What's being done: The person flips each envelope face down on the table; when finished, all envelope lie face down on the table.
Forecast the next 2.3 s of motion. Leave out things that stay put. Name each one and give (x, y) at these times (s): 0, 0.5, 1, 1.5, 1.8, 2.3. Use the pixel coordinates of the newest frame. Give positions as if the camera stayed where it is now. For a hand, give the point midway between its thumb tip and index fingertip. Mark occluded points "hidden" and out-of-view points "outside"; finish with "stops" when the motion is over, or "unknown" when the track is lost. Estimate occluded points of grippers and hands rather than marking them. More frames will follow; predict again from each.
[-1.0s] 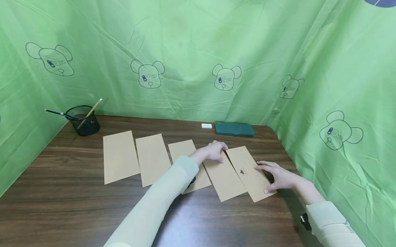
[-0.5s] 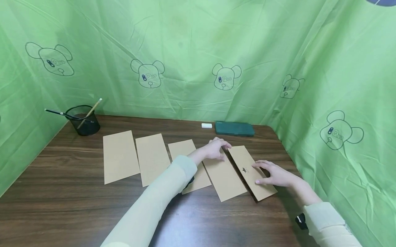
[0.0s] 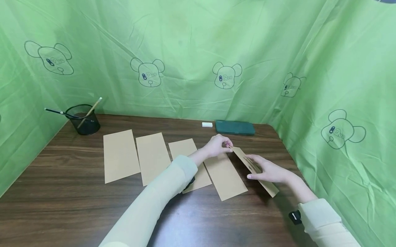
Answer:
brown paper envelope: (254, 171) (256, 166) (261, 163) (261, 164) (259, 165) (255, 169)
left hand: (232, 150) (234, 146) (236, 144) (229, 160) (231, 164) (231, 167)
right hand: (247, 166) (249, 160) (256, 155) (260, 152) (258, 155) (256, 164)

